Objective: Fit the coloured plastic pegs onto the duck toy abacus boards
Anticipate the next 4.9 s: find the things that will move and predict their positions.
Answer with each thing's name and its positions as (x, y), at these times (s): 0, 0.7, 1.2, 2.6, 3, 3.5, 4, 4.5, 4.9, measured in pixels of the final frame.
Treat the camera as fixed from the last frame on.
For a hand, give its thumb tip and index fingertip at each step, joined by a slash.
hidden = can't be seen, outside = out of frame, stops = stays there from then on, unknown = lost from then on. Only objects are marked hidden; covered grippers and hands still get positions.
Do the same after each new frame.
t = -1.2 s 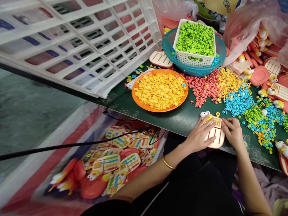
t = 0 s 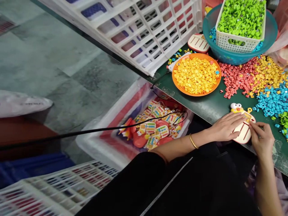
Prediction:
duck abacus board: (243, 126) (244, 126) (243, 125) (240, 125) (237, 118) (234, 118) (235, 116) stops
left hand: (241, 133)/(248, 119) (241, 131)/(245, 118) (239, 124)/(239, 119) (240, 126)/(239, 118) (233, 119)/(233, 113) (230, 116)/(233, 111) (228, 116)/(227, 117) (231, 117)/(229, 118) (233, 119)/(234, 114)
right hand: (251, 126)/(249, 121) (251, 103)/(248, 102) (255, 122)/(250, 120) (246, 108)/(241, 105) (245, 93)/(242, 90) (243, 114)/(237, 114) (243, 114)/(240, 111) (243, 117)/(240, 114) (242, 103)/(240, 104)

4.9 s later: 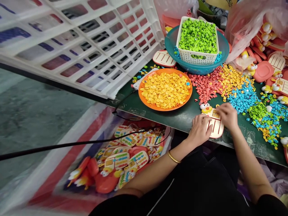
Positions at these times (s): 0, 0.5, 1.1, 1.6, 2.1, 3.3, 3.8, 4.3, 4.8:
left hand: (212, 125)/(212, 120) (212, 125)/(212, 118) (213, 125)/(211, 116) (211, 126)/(215, 118) (212, 126)/(211, 119) (216, 129)/(209, 130) (216, 128)/(214, 121) (215, 128)/(218, 119) (214, 127)/(212, 120)
right hand: (216, 108)/(215, 109) (225, 111)/(223, 112) (216, 108)/(213, 108) (227, 98)/(225, 94) (223, 112)/(221, 112) (215, 120)/(210, 119) (222, 108)/(218, 107) (221, 119)/(215, 118) (215, 117)/(213, 117)

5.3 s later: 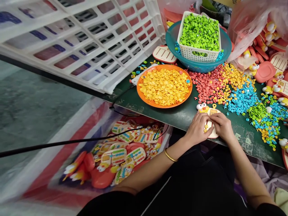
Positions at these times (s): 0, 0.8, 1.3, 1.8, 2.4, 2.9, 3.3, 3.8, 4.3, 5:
duck abacus board: (212, 122) (212, 121) (214, 122) (212, 122) (214, 121) (215, 121) (214, 120) (219, 122) (220, 121) (226, 123)
left hand: (213, 127)/(211, 121) (213, 126)/(214, 121) (214, 127)/(217, 120) (216, 126)/(213, 119) (216, 128)/(224, 121) (218, 129)/(224, 120) (220, 129)/(219, 121) (223, 129)/(222, 122) (226, 131)/(226, 121) (231, 133)/(234, 121)
right hand: (214, 119)/(209, 119) (220, 115)/(216, 113) (228, 111)/(225, 109) (218, 118)/(214, 115) (222, 118)/(217, 117) (224, 111)/(221, 111) (222, 113)/(220, 113) (231, 112)/(227, 110) (229, 117)/(225, 114) (243, 114)/(239, 112)

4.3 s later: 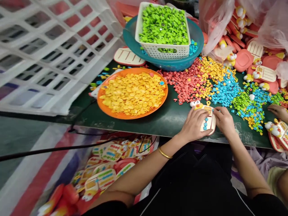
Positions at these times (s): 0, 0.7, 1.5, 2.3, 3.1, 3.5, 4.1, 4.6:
duck abacus board: (205, 120) (211, 120) stops
left hand: (212, 129)/(211, 118) (218, 130)/(219, 117) (217, 127)/(222, 118) (220, 132)/(219, 110) (220, 135)/(218, 111) (220, 133)/(218, 117) (220, 132)/(220, 117) (219, 129)/(220, 118)
right hand: (214, 113)/(209, 111) (227, 107)/(224, 106) (237, 106)/(234, 106) (219, 112)/(215, 111) (220, 113)/(215, 111) (219, 109)/(216, 109) (245, 116)/(243, 117) (240, 120)/(236, 119)

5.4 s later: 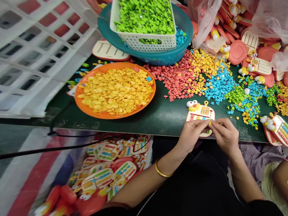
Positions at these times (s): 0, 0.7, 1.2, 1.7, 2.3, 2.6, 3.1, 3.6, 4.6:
duck abacus board: (201, 119) (201, 122) (202, 121) (201, 121) (201, 121) (203, 121) (188, 132) (166, 139) (106, 159)
duck abacus board: (261, 67) (261, 67) (261, 67) (261, 67) (261, 67) (261, 67) (261, 67) (259, 64) (194, 126)
left hand: (210, 120)/(212, 124) (193, 113)/(188, 103) (193, 114)/(189, 104) (193, 114)/(189, 104) (192, 114)/(188, 104) (194, 118)/(187, 105) (187, 130)/(185, 111) (165, 161)/(173, 152) (193, 138)/(197, 121)
right hand: (212, 126)/(207, 122) (212, 113)/(209, 113) (212, 113)/(212, 113) (212, 112)/(212, 114) (211, 113)/(210, 113) (210, 115)/(210, 110) (202, 124)/(197, 122) (258, 67)/(257, 64) (203, 97)/(200, 98)

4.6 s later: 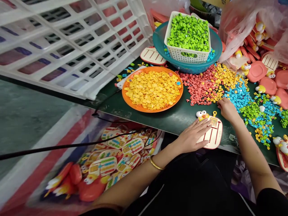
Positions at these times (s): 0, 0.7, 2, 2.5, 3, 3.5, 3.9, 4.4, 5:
left hand: (208, 143)/(214, 127) (213, 141)/(214, 121) (211, 135)/(208, 131) (212, 135)/(208, 131) (212, 136)/(213, 128) (211, 134)/(211, 123) (210, 132)/(208, 123) (211, 132)/(208, 130) (209, 130)/(206, 124)
right hand: (220, 106)/(217, 106) (218, 129)/(211, 126) (224, 120)/(218, 116) (223, 121)/(218, 119) (209, 106)/(207, 105) (223, 118)/(221, 118) (219, 123)/(216, 124) (202, 103)/(201, 104) (222, 117)/(219, 114)

